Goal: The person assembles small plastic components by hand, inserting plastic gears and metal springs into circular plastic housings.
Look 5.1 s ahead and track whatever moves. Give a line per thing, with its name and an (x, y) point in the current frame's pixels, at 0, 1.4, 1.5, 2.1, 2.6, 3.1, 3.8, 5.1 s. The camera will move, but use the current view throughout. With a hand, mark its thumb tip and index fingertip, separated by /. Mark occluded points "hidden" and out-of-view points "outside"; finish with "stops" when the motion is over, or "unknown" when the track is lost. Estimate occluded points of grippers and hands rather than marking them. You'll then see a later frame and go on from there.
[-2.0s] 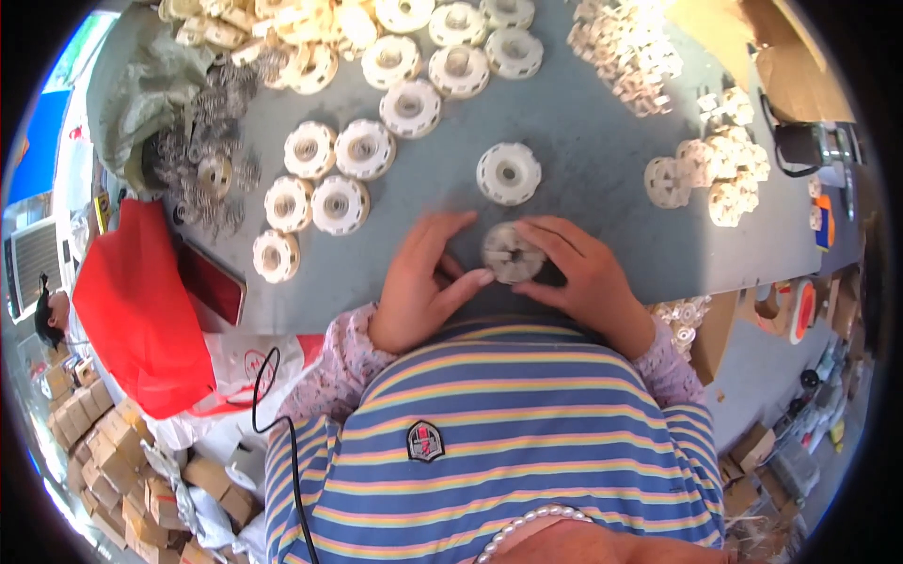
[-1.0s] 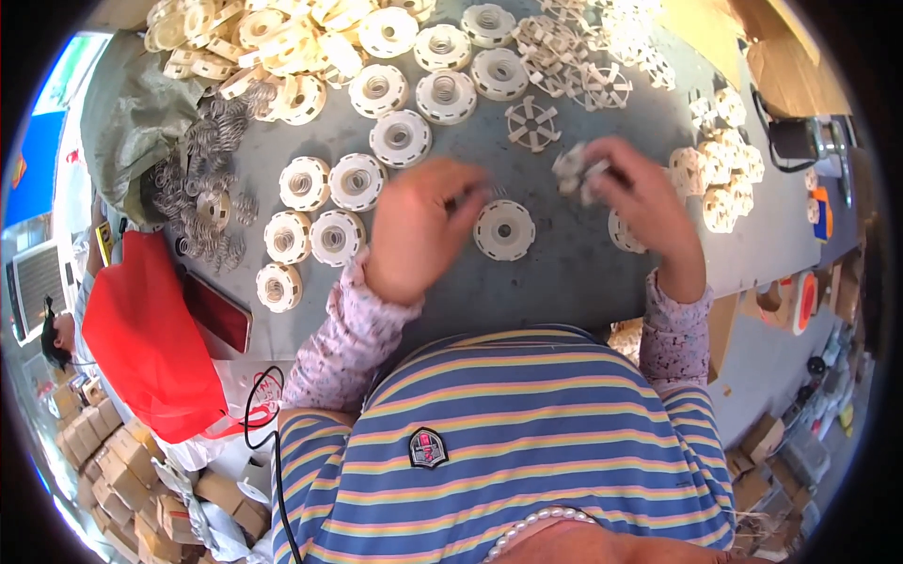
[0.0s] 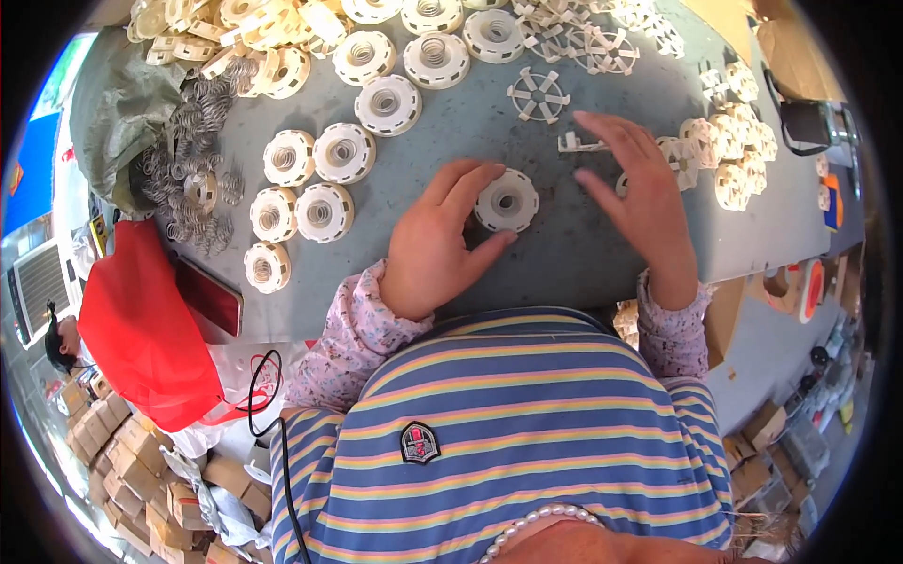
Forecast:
round white plastic housing: (506, 200) (499, 222) (511, 226) (617, 134) stops
round white plastic housing: (436, 61) (436, 61) (436, 61) (480, 159) (475, 221) (486, 224) (489, 226) hidden
round white plastic housing: (387, 104) (387, 104) (387, 104) (398, 141) (403, 141) (403, 141) (403, 141) (461, 224)
white spoked plastic gear: (581, 144) (501, 222) (513, 225) (622, 134) stops
white spoked plastic gear: hidden hidden hidden (552, 189) (559, 207) (560, 204) (501, 225) hidden
white spoked plastic gear: (538, 94) (538, 94) (538, 94) (538, 94) (538, 94) (538, 94) (538, 94) (521, 155)
left hand: (500, 241)/(498, 174) (493, 240)/(491, 190) (494, 242)/(492, 189) (478, 189)/(470, 130) (472, 245)/(471, 208) (488, 255)/(479, 201) (479, 251)/(471, 201) (463, 256)/(460, 209)
right hand: (584, 167)/(581, 124) (529, 247)/(504, 192) (551, 245)/(528, 190) (544, 206)/(546, 162) (566, 241)/(560, 178) (567, 238)/(567, 176) (518, 263)/(510, 195) (535, 179)/(528, 120)

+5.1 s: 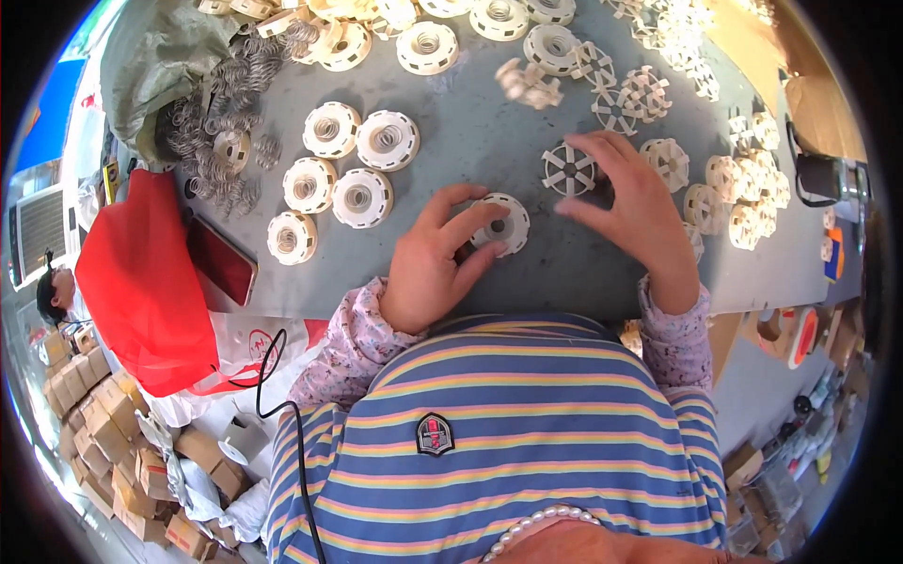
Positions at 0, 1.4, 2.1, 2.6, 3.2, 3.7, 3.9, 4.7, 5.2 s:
round white plastic housing: (498, 224) (557, 253) stops
round white plastic housing: (388, 140) (420, 155) (478, 203) (476, 203) (474, 201) (476, 202) (476, 204) (473, 203) (507, 281)
round white plastic housing: (363, 197) (363, 197) (363, 197) (363, 197) (363, 197) (363, 197) (363, 197) (363, 197) (418, 195)
white spoked plastic gear: (569, 168) (564, 253) (564, 253) (564, 253) hidden hidden hidden hidden hidden
white spoked plastic gear: (529, 85) (505, 103) (559, 152) (575, 142) (534, 176) (535, 180) (533, 181) (475, 202) (512, 279)
white spoked plastic gear: hidden hidden hidden hidden (547, 131) (547, 131) (547, 131) (547, 131) (544, 153)
left hand: (493, 255)/(499, 210) (426, 184)/(412, 131) (471, 222)/(472, 192) (472, 202)/(471, 174) (478, 236)/(465, 181) (480, 228)/(473, 191) (480, 230)/(471, 188) (462, 232)/(450, 175) (426, 229)/(397, 179)
right hand: (572, 193)/(574, 137) (513, 126)/(516, 94) (566, 180)/(564, 125) (583, 167)/(588, 120) (551, 209)/(543, 148) (551, 211)/(543, 148) (549, 213)/(539, 150) (500, 239)/(488, 181) (552, 183)/(546, 128)

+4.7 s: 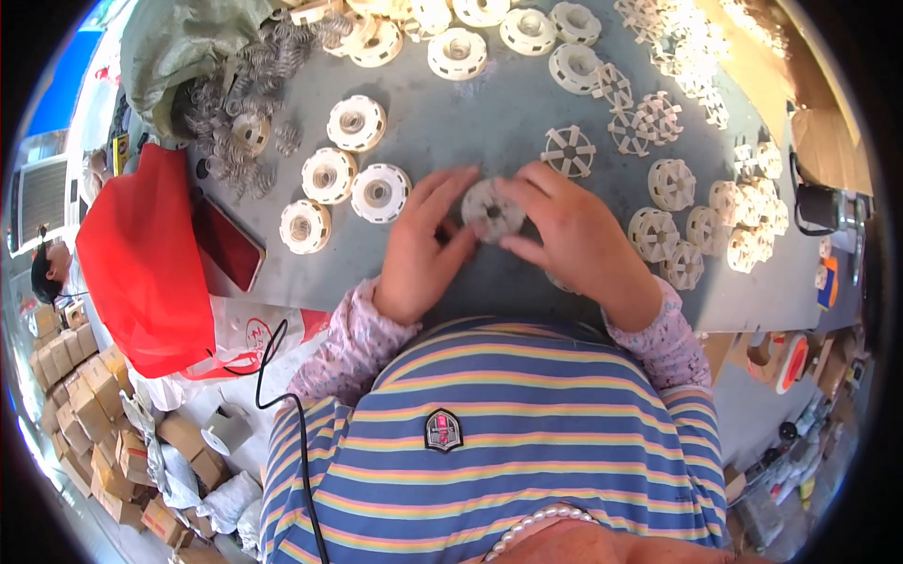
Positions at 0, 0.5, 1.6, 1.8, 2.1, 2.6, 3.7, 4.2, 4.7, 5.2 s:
round white plastic housing: (492, 210) (520, 287) stops
round white plastic housing: (381, 193) (439, 198) (498, 211) (498, 211) (501, 211) (498, 212) (498, 226) (498, 235) (601, 174) (649, 174)
round white plastic housing: (356, 123) (356, 123) (356, 123) (356, 123) (356, 123) (356, 123) (356, 123) (356, 123) (356, 123) (421, 171)
white spoked plastic gear: (492, 210) (521, 287) hidden hidden hidden hidden hidden hidden hidden hidden
white spoked plastic gear: (567, 151) (562, 169) (555, 175) (554, 176) (555, 175) (500, 210) (499, 224) (498, 234) (599, 172) (613, 164)
metal coil spring: hidden hidden (436, 153) (436, 153) (436, 153) (436, 153) (436, 153) (436, 153) (436, 153) (492, 155)
left hand: (477, 237)/(471, 182) (442, 232)/(419, 180) (495, 231)/(501, 194) (496, 236)/(501, 199) (495, 236)/(505, 201) (486, 237)/(478, 187) (494, 225)/(500, 168) (499, 266)/(496, 181) (457, 207)/(430, 136) (429, 208)/(409, 141)
right hand: (513, 248)/(507, 190) (565, 198)/(565, 145) (566, 203)/(557, 152) (565, 203)/(557, 153) (565, 202)/(557, 152) (524, 236)/(498, 186) (513, 261)/(493, 187) (514, 270)/(492, 198) (592, 195)/(594, 132) (499, 180)/(500, 164)

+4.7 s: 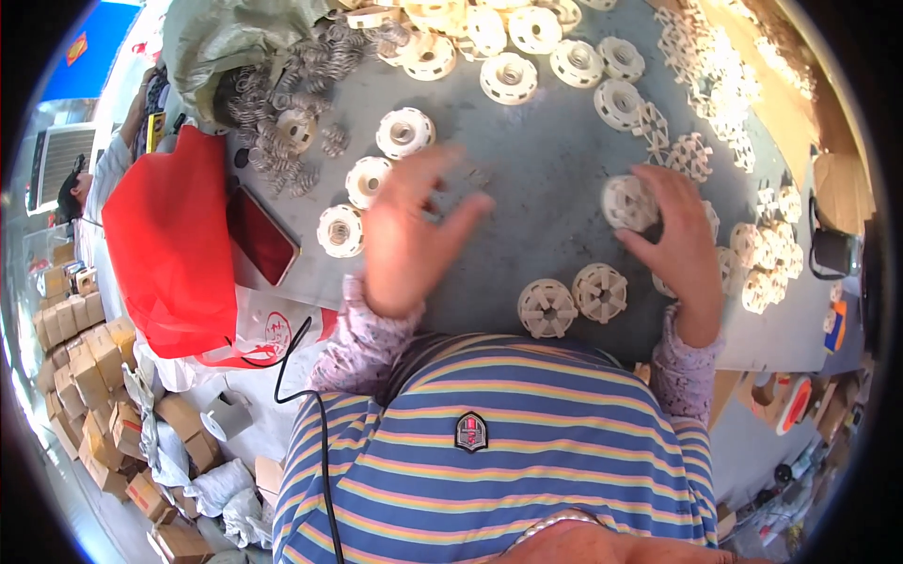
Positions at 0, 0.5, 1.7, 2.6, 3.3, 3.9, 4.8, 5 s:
round white plastic housing: (629, 203) (693, 202) stops
round white plastic housing: (405, 134) (460, 187) (501, 217) (510, 213) (476, 179) (476, 179) (509, 185) (509, 185)
round white plastic housing: hidden hidden (579, 2) (563, 188) (570, 203) (565, 215) (576, 244) (576, 244)
white spoked plastic gear: (650, 124) (650, 124) (650, 124) (650, 124) (629, 194) (567, 211) (576, 240) (576, 240)
white spoked plastic gear: hidden hidden hidden hidden hidden hidden (638, 102) (644, 135)
metal coil spring: (477, 178) (534, 180) (655, 165) (577, 171) hidden hidden hidden hidden
left hand: (493, 226)/(472, 154) (463, 223)/(451, 156) (577, 26)/(574, 18) (531, 220)/(529, 174) (564, 231)/(572, 165) (550, 234)/(551, 182) (519, 224)/(510, 154) (521, 223)/(513, 155)
right hand: (620, 225)/(628, 164) (534, 203)/(536, 187) (630, 179)/(639, 176) (576, 198)/(582, 165) (618, 218)/(639, 171) (567, 248)/(574, 189) (624, 177)/(632, 138) (624, 178)/(637, 132)

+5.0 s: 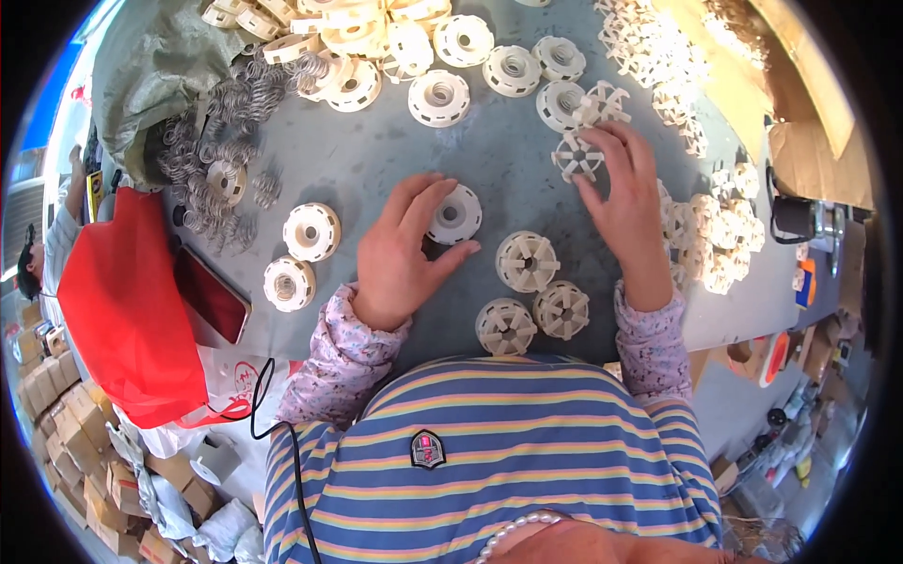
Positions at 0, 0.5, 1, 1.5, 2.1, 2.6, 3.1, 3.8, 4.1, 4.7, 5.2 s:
round white plastic housing: (451, 213) (451, 213) (455, 213) (445, 212) (465, 264) stops
round white plastic housing: (310, 231) (310, 231) (310, 231) (310, 231) (310, 231) (310, 231) (310, 231) (310, 231) (310, 231) (310, 231) (443, 196)
white spoked plastic gear: (577, 155) (598, 149) (547, 206) (474, 217) (470, 264) (470, 264) (470, 264) hidden hidden hidden hidden
white spoked plastic gear: (604, 106) (604, 106) (604, 106) (604, 106) (604, 106) (567, 175) (571, 186) (564, 175) (564, 175) (564, 175) (582, 174)
metal coil spring: hidden hidden hidden hidden hidden hidden (433, 192) (473, 273) (456, 305) (413, 212) (443, 199)
left hand: (469, 249)/(453, 182) (465, 244)/(449, 183) (459, 242)/(451, 188) (453, 244)/(434, 186) (401, 261)/(381, 195) (380, 213)/(356, 164) (405, 210)/(431, 171) (462, 222)/(494, 237) (435, 261)/(467, 241) (390, 230)/(381, 210) (446, 235)/(431, 176)
right hand: (571, 186)/(582, 138) (597, 177)/(605, 156) (559, 206)/(559, 171) (500, 240)/(490, 182) (521, 256)/(513, 197) (582, 193)/(576, 151) (559, 203)/(553, 154) (503, 274)/(504, 265) (477, 313)/(486, 298) (430, 222)/(421, 198) (581, 193)/(578, 157)

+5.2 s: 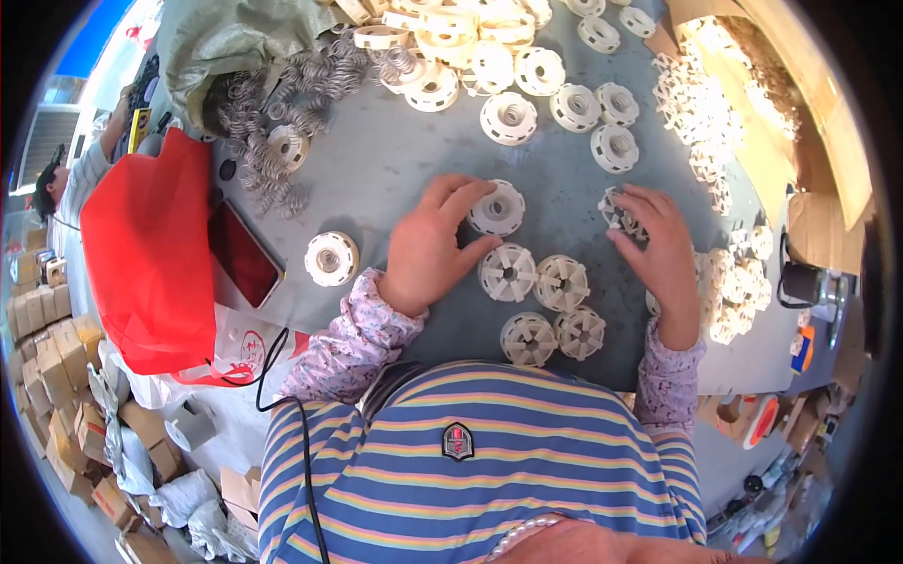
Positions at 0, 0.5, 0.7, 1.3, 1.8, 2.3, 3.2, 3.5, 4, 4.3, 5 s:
round white plastic housing: (495, 207) (504, 208) (505, 206) (511, 206) (511, 203) (592, 239) stops
round white plastic housing: (330, 258) (330, 258) (330, 258) (330, 258) (330, 258) (330, 258) (470, 214) (472, 215) (468, 217) (471, 215) (527, 195)
white spoked plastic gear: (619, 211) (586, 213) (585, 208) (579, 203) (511, 202) (593, 236) stops
white spoked plastic gear: (649, 211) (649, 211) (649, 211) (649, 211) (649, 211) (652, 210) (543, 195) (538, 193) (486, 211) (469, 214) (527, 195)
left hand: (490, 244)/(488, 187) (502, 231)/(502, 185) (504, 237)/(499, 180) (505, 219)/(508, 190) (496, 213)/(494, 177) (366, 280)/(335, 229) (474, 250)/(458, 193) (478, 244)/(469, 194) (453, 226)/(443, 187) (458, 231)/(453, 185) (480, 337)/(503, 201)
right hand: (615, 229)/(618, 196) (587, 219)/(590, 185) (591, 239)/(594, 189) (581, 234)/(588, 184) (513, 235)/(519, 181) (653, 238)/(664, 201) (580, 189)/(571, 177) (554, 200)/(557, 166) (511, 235)/(498, 176) (489, 243)/(466, 190) (631, 351)/(703, 303)

